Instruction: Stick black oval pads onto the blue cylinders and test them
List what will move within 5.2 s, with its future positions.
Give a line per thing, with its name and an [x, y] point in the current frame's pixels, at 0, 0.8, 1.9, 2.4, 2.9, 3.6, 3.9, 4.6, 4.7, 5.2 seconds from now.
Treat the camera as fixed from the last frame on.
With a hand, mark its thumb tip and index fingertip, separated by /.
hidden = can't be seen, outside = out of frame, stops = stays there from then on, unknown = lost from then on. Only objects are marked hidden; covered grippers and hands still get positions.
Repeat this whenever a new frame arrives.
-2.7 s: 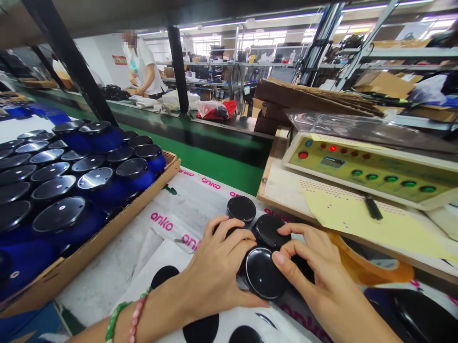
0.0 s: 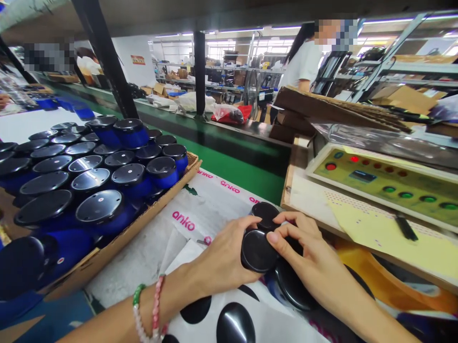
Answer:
blue cylinder with black end: [292, 245] [292, 245] [292, 245] [292, 245] [292, 245] [302, 246] stops
white backing sheet of black pads: [229, 310] [229, 310] [229, 310] [227, 308] [224, 297] stops
black oval pad: [259, 251] [258, 250] [250, 237] stops
black oval pad: hidden hidden hidden hidden hidden [311, 245] [305, 247] stops
left hand: [262, 268]/[259, 219] [258, 267]/[260, 221] outside outside [327, 334]/[323, 314] [302, 270]/[308, 231] stops

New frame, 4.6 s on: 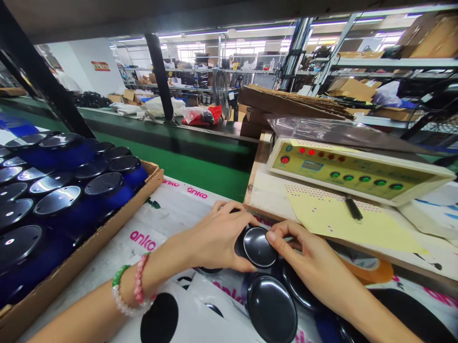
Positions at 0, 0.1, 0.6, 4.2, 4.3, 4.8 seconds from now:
black oval pad: hidden hidden hidden hidden [301, 311] [229, 207]
left hand: [254, 271]/[261, 230] [254, 273]/[261, 230] [255, 273]/[262, 231] [185, 275]/[179, 271] [193, 239]/[195, 231] [237, 247]/[234, 207]

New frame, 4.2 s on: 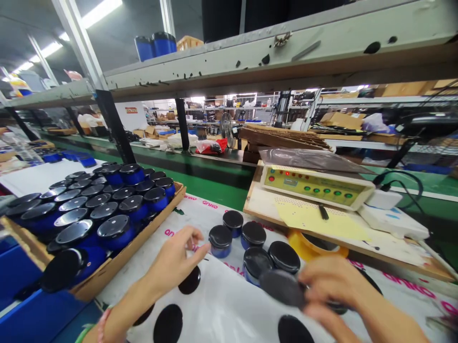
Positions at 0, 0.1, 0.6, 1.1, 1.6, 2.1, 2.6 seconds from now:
blue cylinder with black end: [257, 265] [257, 265] [257, 265] [257, 265] [257, 265] [257, 265] [230, 248]
blue cylinder with black end: [233, 224] [233, 224] [234, 224] [233, 224] [233, 224] [233, 225] [210, 189]
black oval pad: [282, 287] [263, 238] [234, 209] [233, 220] [232, 221] [234, 223] [210, 186]
left hand: [208, 243]/[203, 244] [212, 225]/[212, 223] [240, 237]/[238, 212] [238, 236]/[238, 213] [238, 235]/[237, 212] [238, 236]/[238, 214] [214, 191]/[209, 185]
right hand: [301, 302]/[306, 306] [278, 232]/[282, 241] [237, 197]/[243, 209] [238, 207]/[240, 217] [238, 211]/[242, 216] [239, 213]/[245, 215] [233, 273]/[216, 241]

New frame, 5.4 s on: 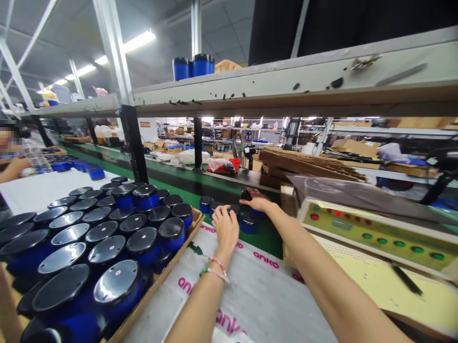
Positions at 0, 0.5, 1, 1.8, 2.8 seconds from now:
left hand: [233, 212]/[228, 207] [232, 212]/[228, 209] [232, 213]/[228, 210] [251, 223]/[254, 220] [256, 224]/[256, 227]
right hand: [241, 197]/[243, 192] [334, 282]/[309, 253] outside/[340, 288] outside outside

